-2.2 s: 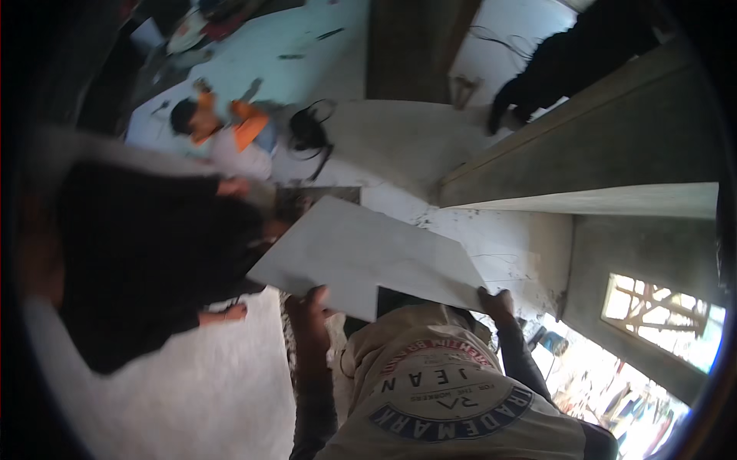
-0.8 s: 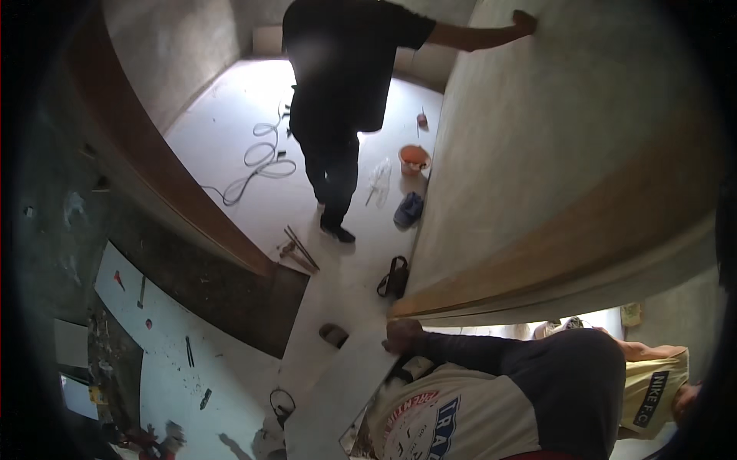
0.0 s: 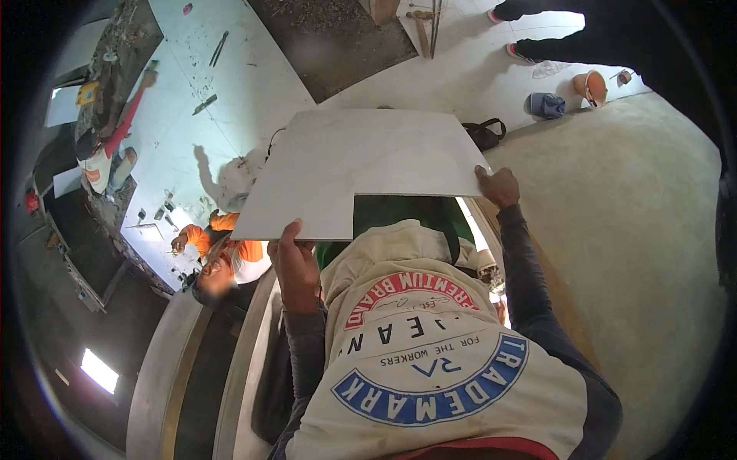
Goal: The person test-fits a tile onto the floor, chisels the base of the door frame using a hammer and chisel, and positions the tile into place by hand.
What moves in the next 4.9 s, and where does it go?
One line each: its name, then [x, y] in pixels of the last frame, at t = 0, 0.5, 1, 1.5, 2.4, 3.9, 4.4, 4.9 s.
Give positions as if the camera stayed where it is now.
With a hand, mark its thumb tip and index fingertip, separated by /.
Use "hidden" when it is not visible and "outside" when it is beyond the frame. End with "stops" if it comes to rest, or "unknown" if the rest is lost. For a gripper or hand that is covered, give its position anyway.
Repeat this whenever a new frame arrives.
white notched floor tile: [357, 161] [322, 142] [315, 118] [330, 104] [355, 87] [425, 102] [410, 114] [380, 139]
left hand: [298, 224]/[292, 211] [265, 200]/[263, 194] [288, 171]/[288, 170] [316, 131]/[313, 136] [390, 90]/[398, 93] [361, 119]/[358, 134] [344, 137]/[345, 156] [312, 161]/[315, 179]
right hand: [477, 169]/[501, 179] [437, 119]/[465, 124] [405, 76]/[431, 76] [403, 64]/[423, 65] [410, 80]/[407, 92] [492, 82]/[493, 90] [491, 106]/[496, 117] [461, 129]/[471, 141]

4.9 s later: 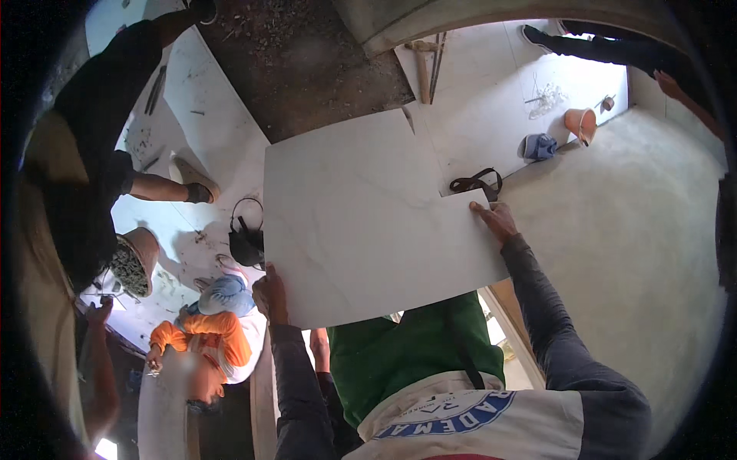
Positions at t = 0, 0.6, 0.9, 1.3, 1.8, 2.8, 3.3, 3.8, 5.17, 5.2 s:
white notched floor tile: [363, 224] [342, 191] [323, 151] [316, 122] [301, 104] [301, 94] [289, 96] [293, 97] [306, 107] [311, 106]
wooden-handled hammer: [421, 67] [421, 67] [421, 67] [421, 67] [421, 67] [421, 67] [414, 55] [426, 48] [433, 64] [433, 64]
pair of metal chisels: [438, 64] [438, 64] [438, 64] [438, 64] [438, 64] [438, 64] [430, 48] [440, 44] [438, 64] [438, 64]
left hand: [269, 263]/[276, 281] [260, 252]/[269, 267] [249, 220]/[259, 226] [249, 189]/[254, 190] [245, 172]/[255, 171] [239, 157]/[249, 170] [233, 159]/[244, 170] [235, 163]/[242, 171] [238, 151]/[253, 161] [242, 147]/[256, 158]
right hand: [471, 205]/[478, 216] [434, 161]/[449, 173] [407, 120]/[418, 131] [396, 97]/[406, 108] [385, 80]/[393, 87] [380, 72]/[387, 82] [407, 64]/[416, 57] [426, 62]/[429, 54] [407, 154]/[406, 150] [411, 154]/[411, 151]

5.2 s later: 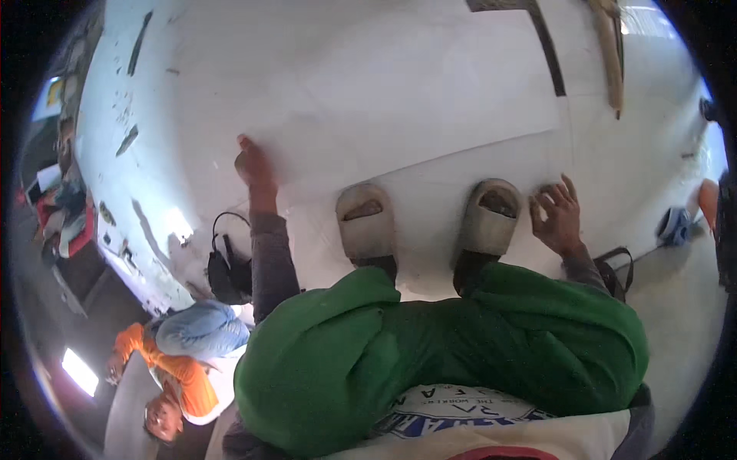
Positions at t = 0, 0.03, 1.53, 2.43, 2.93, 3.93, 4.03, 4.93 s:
white notched floor tile: [368, 75] [378, 74] [344, 124] [341, 46] [355, 46] [369, 29] [388, 29] [370, 23]
left hand: [240, 134]/[266, 152] [247, 129]/[272, 148] [193, 140]/[212, 146] [232, 138]/[255, 155] [241, 135]/[262, 150] [239, 116]/[251, 130] [251, 116]/[264, 126] [232, 115]/[243, 128]
right hand: [535, 202]/[536, 194] [541, 204]/[542, 197] [411, 191]/[405, 172] [498, 136]/[477, 133] [503, 131]/[483, 131] [499, 99]/[480, 123] [510, 104]/[491, 129] [496, 93]/[481, 123]

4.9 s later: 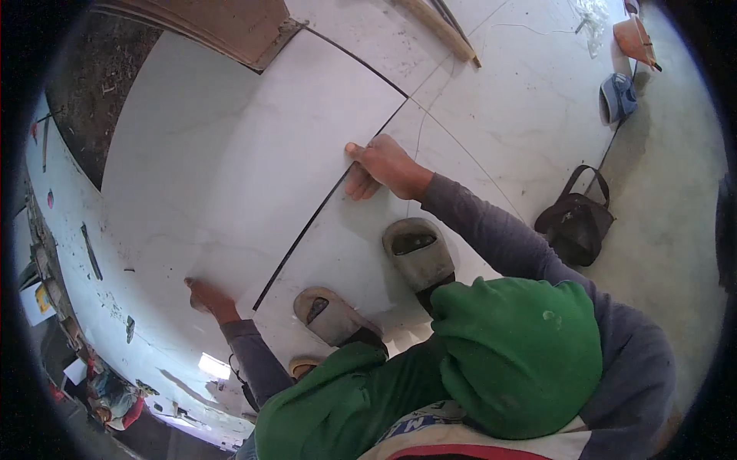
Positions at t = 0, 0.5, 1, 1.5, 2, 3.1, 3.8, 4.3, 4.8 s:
white notched floor tile: [230, 155] [231, 153] [239, 144] [262, 173] [228, 163] [227, 157] [232, 154] [224, 160] [224, 160]
left hand: [191, 278]/[205, 281] [187, 280]/[208, 281] [200, 264]/[211, 279] [206, 261]/[205, 277] [206, 268]/[206, 288] [206, 265]/[213, 285] [213, 265]/[216, 281] [227, 284]/[228, 285] [234, 300]/[236, 297]
right hand: [350, 147]/[357, 181] [353, 143]/[358, 179] [368, 137]/[373, 168] [365, 128]/[372, 147] [387, 96]/[398, 92] [390, 105]/[398, 98] [356, 178]/[355, 167] [345, 206]/[346, 203] [341, 125]/[353, 122]

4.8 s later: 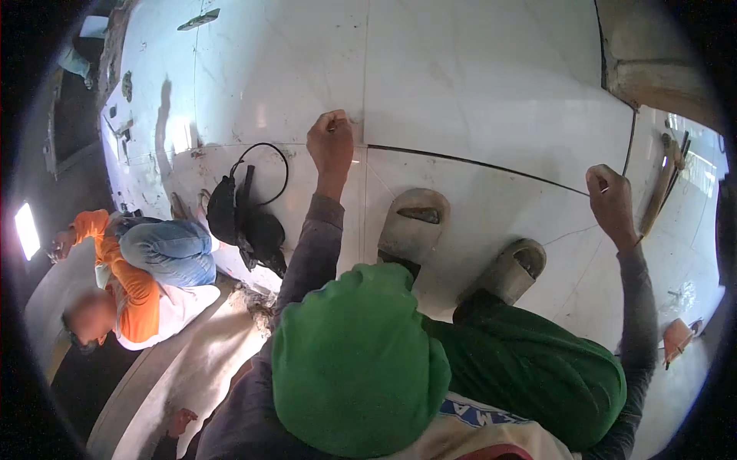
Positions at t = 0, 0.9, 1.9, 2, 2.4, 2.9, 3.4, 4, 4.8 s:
white notched floor tile: [484, 75] [484, 75] [484, 75] [484, 75] [485, 78] [491, 85] [484, 53] [495, 53] [445, 54]
left hand: [342, 117]/[343, 116] [383, 145]/[366, 122] [329, 117]/[324, 115] [337, 117]/[332, 115] [356, 168]/[353, 161] [345, 122]/[361, 134] [341, 128]/[348, 139] [332, 120]/[341, 128] [305, 123]/[304, 120]
right hand: [592, 173]/[593, 179] [524, 113]/[531, 113] [509, 197]/[512, 200] [524, 199]/[521, 201] [503, 198]/[507, 195] [496, 177]/[489, 187] [495, 175]/[483, 185] [576, 184]/[553, 182] [632, 136]/[637, 127]

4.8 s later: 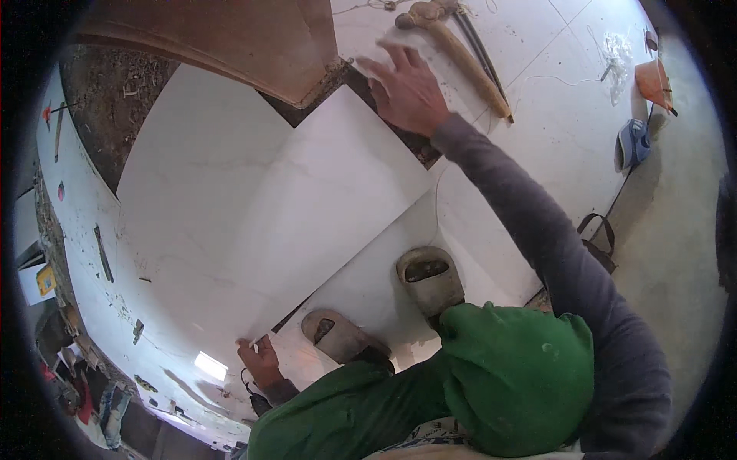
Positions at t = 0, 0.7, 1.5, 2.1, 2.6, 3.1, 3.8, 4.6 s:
white notched floor tile: [253, 195] [253, 204] [255, 199] [242, 207] [241, 204] [246, 207] [214, 221] [248, 225]
left hand: [245, 337]/[245, 333] [256, 340]/[247, 337] [270, 338]/[254, 332] [251, 343]/[254, 329] [245, 349]/[249, 333] [259, 344]/[262, 333] [248, 347]/[250, 342] [255, 344]/[259, 341]
right hand: [376, 83]/[371, 68] [358, 101]/[355, 71] [394, 154]/[398, 131] [393, 120]/[402, 133] [396, 125]/[408, 144] [389, 140]/[393, 147] [339, 167]/[350, 171] [348, 139]/[363, 139]

